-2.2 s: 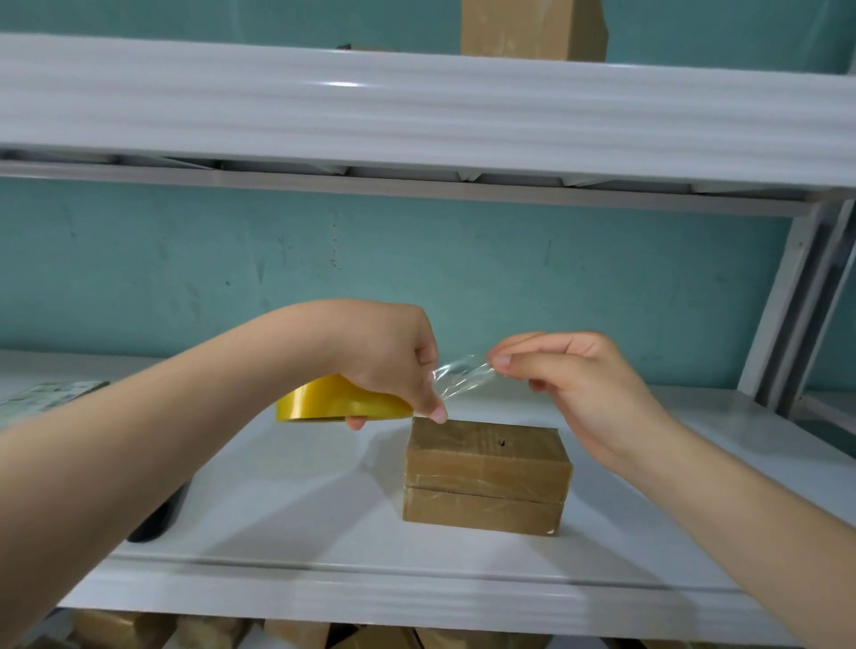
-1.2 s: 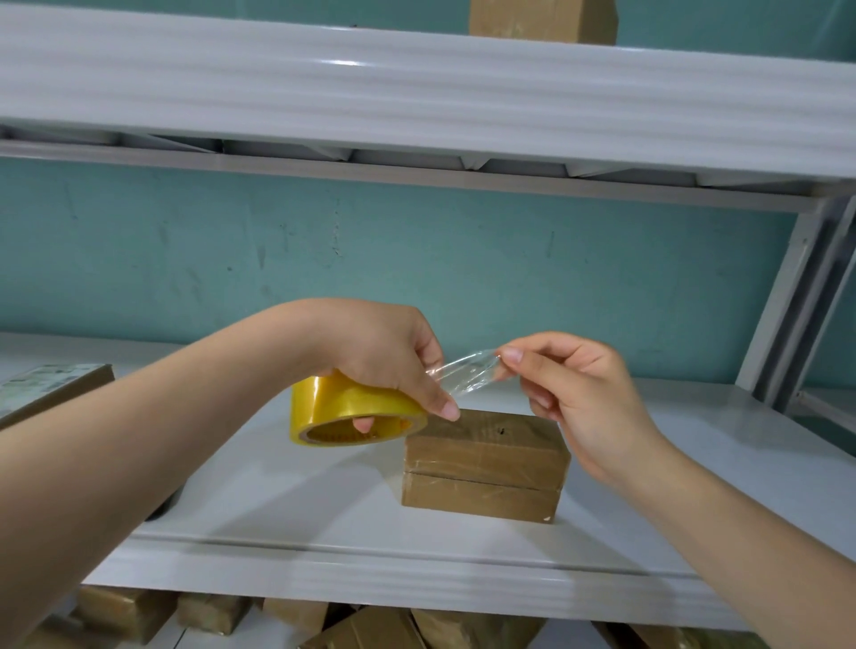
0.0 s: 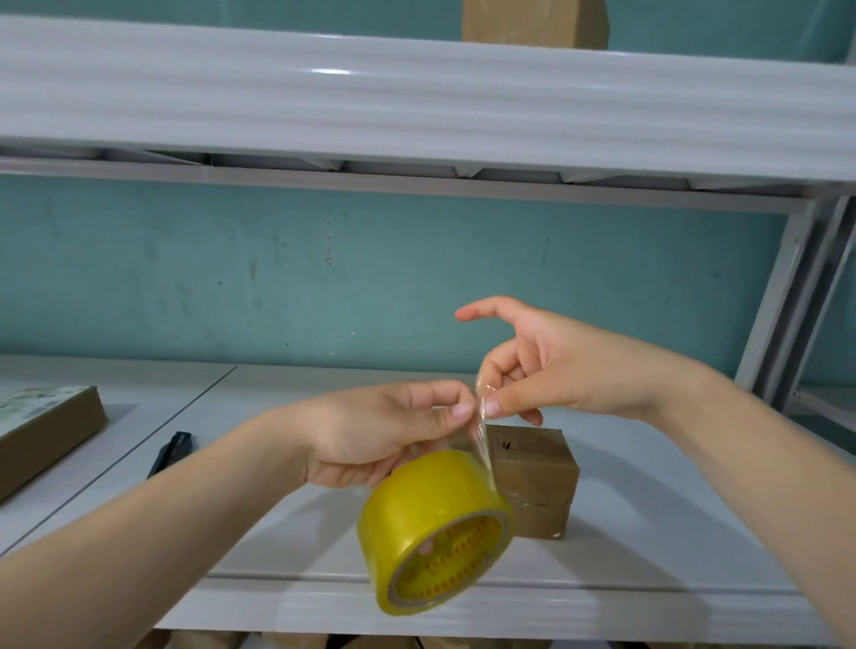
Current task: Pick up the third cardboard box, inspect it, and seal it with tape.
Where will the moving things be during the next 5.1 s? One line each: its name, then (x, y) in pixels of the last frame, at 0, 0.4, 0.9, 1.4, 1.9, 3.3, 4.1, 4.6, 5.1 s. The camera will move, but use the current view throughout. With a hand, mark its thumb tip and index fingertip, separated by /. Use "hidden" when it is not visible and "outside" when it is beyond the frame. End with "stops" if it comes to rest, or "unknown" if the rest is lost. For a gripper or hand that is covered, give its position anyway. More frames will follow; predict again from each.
yellow roll of clear packing tape: (435, 531) (398, 498) (402, 432) (390, 465) (387, 424) (309, 462) (336, 472) (347, 475) (347, 442)
small brown cardboard box: (524, 482) (524, 482) (524, 482) (524, 482) (524, 482) (524, 482) (524, 482) (498, 478) (482, 426)
left hand: (473, 414)/(489, 440) (465, 388)/(446, 414) (480, 361)/(461, 364) (398, 391)/(376, 433) (418, 392)/(383, 431) (393, 412)/(323, 418) (421, 424)/(366, 427) (429, 429)/(377, 430) (400, 385)/(348, 420)
right hand: (477, 414)/(445, 320) (500, 421)/(459, 338) (500, 391)/(490, 392) (501, 350)/(512, 379) (517, 367)/(518, 385) (570, 432)/(566, 423) (581, 433)/(589, 383) (413, 509)/(419, 405) (463, 442)/(464, 352)

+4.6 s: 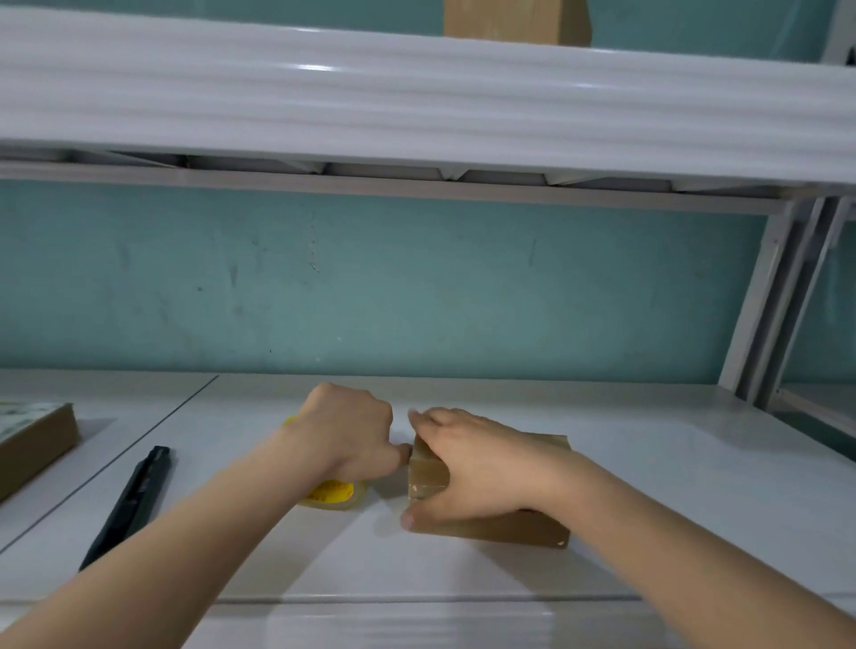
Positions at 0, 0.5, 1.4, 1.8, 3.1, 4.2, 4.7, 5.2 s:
yellow roll of clear packing tape: (332, 488) (324, 454) (412, 475) (343, 465) (348, 495) (381, 481) (387, 481) (390, 441)
small brown cardboard box: (488, 492) (475, 444) (513, 466) (503, 424) (493, 485) (488, 451) (488, 465) (508, 431)
left hand: (416, 438)/(363, 440) (386, 395)/(331, 433) (480, 402)/(417, 446) (417, 403)/(353, 426) (424, 453)/(363, 453) (446, 421)/(373, 443) (442, 409)/(388, 442) (382, 394)/(372, 434)
right hand: (401, 523)/(407, 413) (452, 453)/(451, 359) (467, 470)/(435, 352) (532, 433)/(524, 308) (456, 538)/(435, 412) (506, 450)/(497, 386) (430, 447)/(421, 350) (525, 434)/(503, 334)

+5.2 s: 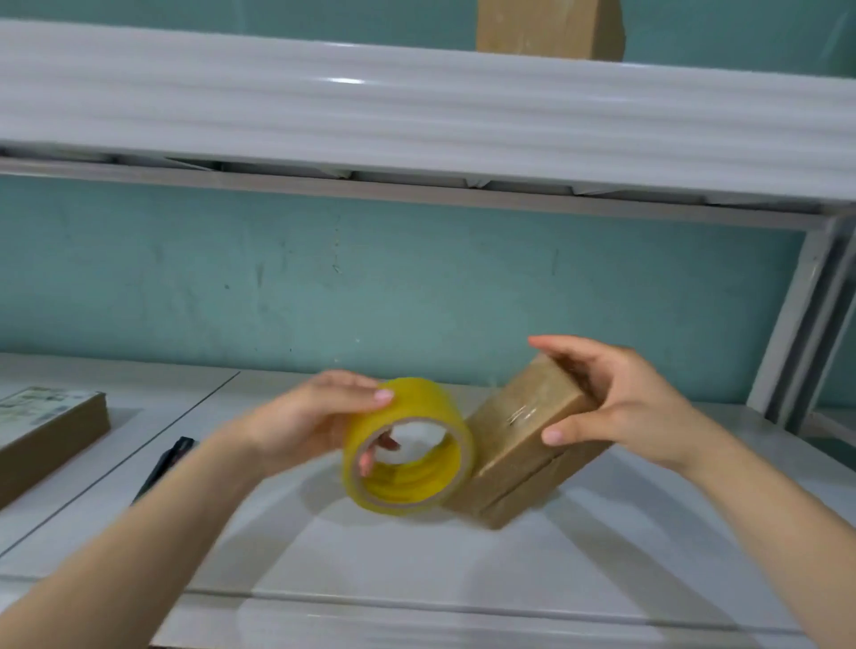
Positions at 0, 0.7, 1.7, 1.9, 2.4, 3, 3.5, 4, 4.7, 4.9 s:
yellow roll of clear packing tape: (408, 447) (327, 493) (312, 488) (317, 484) (317, 484) (317, 484) (317, 484) (343, 485) (313, 488) (260, 469)
small brown cardboard box: (526, 443) (510, 493) (489, 503) (470, 498) stops
black utility knife: (166, 467) (166, 467) (166, 467) (166, 467) (145, 487) (271, 385) (523, 387) (481, 470) (421, 479) (405, 467)
left hand: (400, 399)/(388, 438) (415, 468)/(345, 461) (401, 385)/(383, 404) (350, 360)/(361, 397) (209, 482)/(129, 499) (302, 406)/(253, 421) (521, 398)/(475, 404) (378, 488)/(386, 422) (351, 501)/(324, 450) (404, 487)/(360, 426)
right hand: (542, 447)/(524, 344) (562, 521)/(557, 451) (402, 510)/(416, 398) (388, 499)/(402, 396) (264, 436)/(279, 358) (335, 356)/(339, 379) (514, 356)/(507, 368) (449, 413)/(469, 428) (401, 454)/(410, 451) (398, 445)/(406, 443)

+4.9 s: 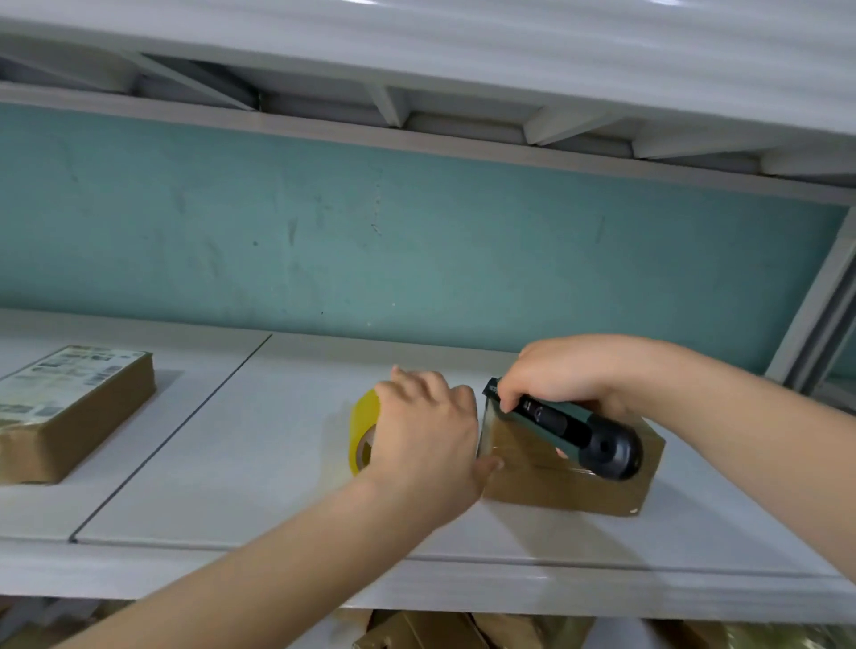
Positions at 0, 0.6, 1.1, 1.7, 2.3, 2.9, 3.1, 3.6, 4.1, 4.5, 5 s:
yellow roll of clear packing tape: (368, 431) (365, 420) (373, 422) (380, 417) (373, 411) (552, 324) (601, 314) (591, 312) (626, 334) (612, 338) (476, 354)
black utility knife: (564, 428) (540, 434) (527, 435) (573, 383) (665, 454) (771, 491) stops
left hand: (498, 449)/(441, 389) (437, 448)/(425, 436) (425, 446)/(424, 433) (401, 387)/(405, 385) (379, 362)/(396, 364) (553, 327)/(550, 319) (610, 319)/(598, 314) (616, 344)/(597, 302) (602, 363)/(576, 282) (587, 367)/(570, 304) (485, 391)/(438, 321)
right hand: (505, 408)/(522, 405) (489, 407)/(510, 409) (483, 417)/(498, 414) (510, 357)/(526, 382) (621, 418)/(638, 436) (653, 347)/(648, 370) (663, 305)/(637, 310) (649, 350)/(641, 268) (658, 307)/(664, 284) (632, 364)/(614, 332) (625, 362)/(631, 287)

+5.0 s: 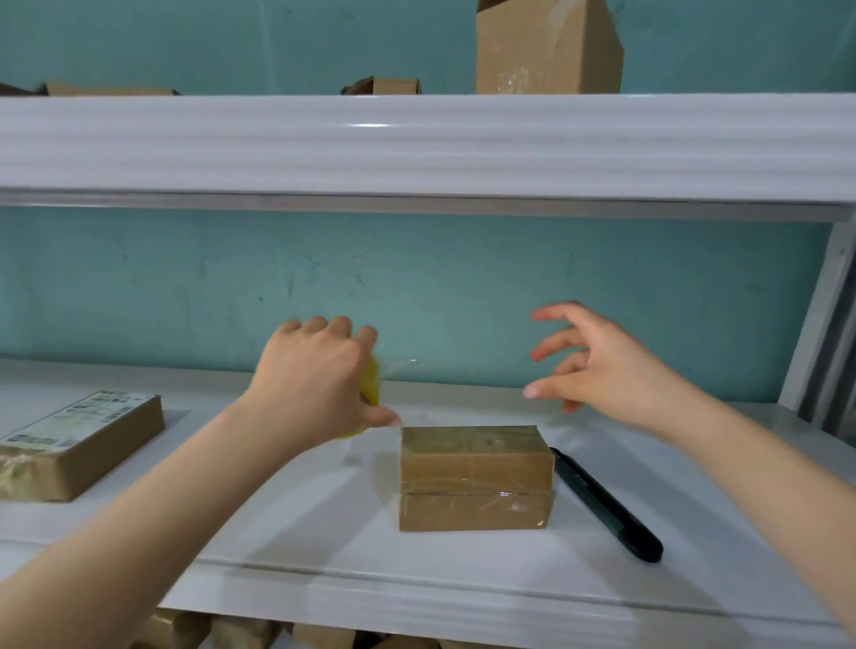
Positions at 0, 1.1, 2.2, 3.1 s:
yellow roll of clear packing tape: (364, 388) (320, 486) stops
left hand: (398, 421)/(351, 361) (434, 427)/(409, 416) (487, 469)/(478, 389) (449, 459)/(473, 451)
right hand: (518, 392)/(523, 324) (512, 434)/(511, 404) (482, 421)/(488, 392) (481, 472)/(479, 428)

